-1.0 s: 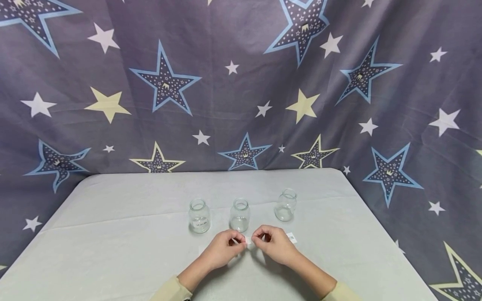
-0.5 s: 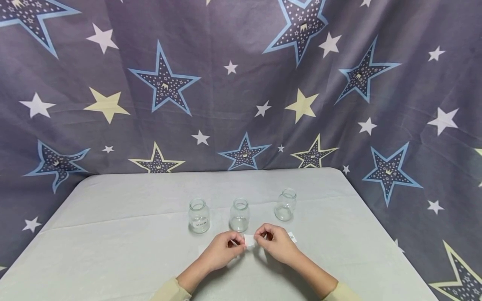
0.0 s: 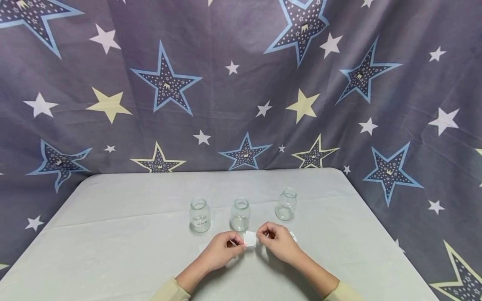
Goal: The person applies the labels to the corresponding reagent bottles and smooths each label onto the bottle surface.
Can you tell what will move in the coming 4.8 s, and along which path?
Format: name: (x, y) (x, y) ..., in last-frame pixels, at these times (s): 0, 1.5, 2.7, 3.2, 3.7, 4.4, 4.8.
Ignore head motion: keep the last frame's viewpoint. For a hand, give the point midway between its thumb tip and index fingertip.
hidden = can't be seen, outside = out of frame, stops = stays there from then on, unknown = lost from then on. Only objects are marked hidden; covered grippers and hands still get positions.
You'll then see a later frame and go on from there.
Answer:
white label with writing: (252, 237) (255, 232) hidden (258, 232) (261, 229) stops

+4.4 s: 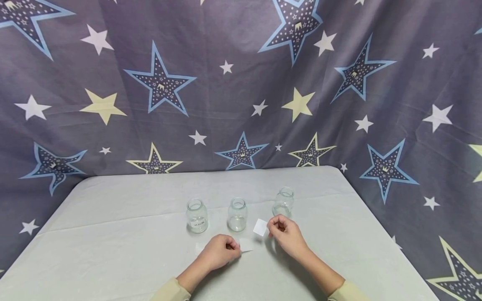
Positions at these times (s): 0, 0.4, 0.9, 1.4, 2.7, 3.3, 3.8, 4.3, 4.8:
white label with writing: (261, 227) (259, 228) (256, 229) (254, 227) (243, 227) stops
left hand: (234, 251) (234, 253) (234, 252) (236, 239) (236, 225) (231, 225) (230, 225) (230, 227) (230, 229)
right hand: (264, 225) (262, 226) (261, 227) (256, 225) (242, 231) (239, 233) (245, 222) (244, 225) (244, 227)

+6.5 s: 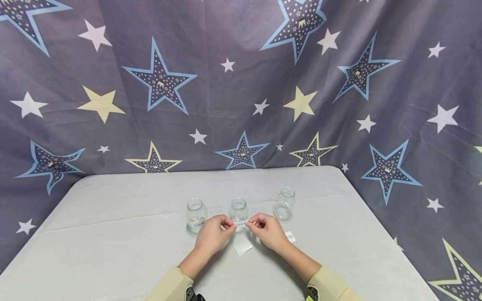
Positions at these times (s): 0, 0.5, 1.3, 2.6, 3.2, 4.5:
left hand: (229, 226) (228, 225) (227, 221) (228, 214) (227, 216) (224, 217)
right hand: (243, 224) (243, 224) (245, 218) stops

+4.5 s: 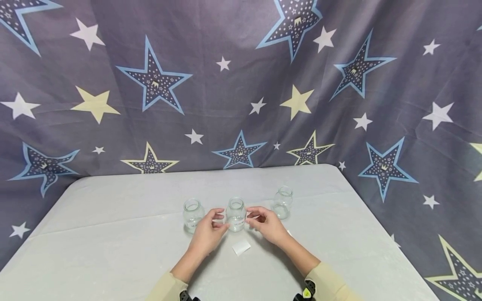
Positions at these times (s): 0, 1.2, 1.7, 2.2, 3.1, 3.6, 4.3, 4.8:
white label with writing: (287, 236) (287, 236) (287, 236) (284, 237) (285, 235) (285, 233) (283, 228) (279, 229)
left hand: (222, 217) (253, 234) (268, 238) (275, 239) (274, 237) (274, 238) (271, 235) (273, 233)
right hand: (242, 215) (268, 219) (279, 225) (282, 231) (279, 236) (278, 234) (278, 224) (275, 228)

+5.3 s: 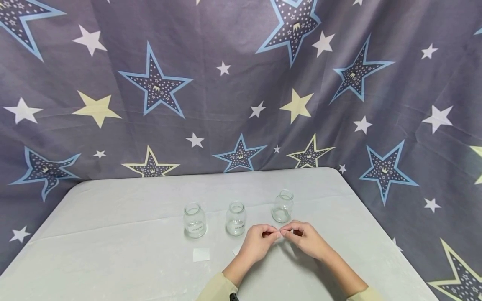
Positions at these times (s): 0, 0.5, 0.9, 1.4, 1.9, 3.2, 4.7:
white label with writing: (279, 233) (281, 234) (280, 234) (280, 232) (280, 230) (282, 225) (287, 222)
right hand: (275, 231) (276, 231) (275, 232) (276, 230) (278, 229) (283, 224) (290, 220)

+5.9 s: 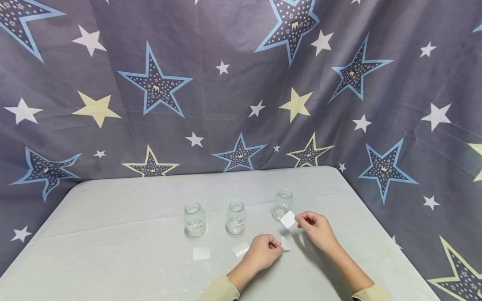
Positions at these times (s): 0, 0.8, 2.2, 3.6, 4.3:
white label with writing: (288, 220) (286, 220) (281, 221) (277, 219) (275, 218)
left hand: (276, 248) (271, 249) (273, 231) (272, 221) (271, 220)
right hand: (290, 218) (289, 219) (283, 218) (274, 221) (271, 222)

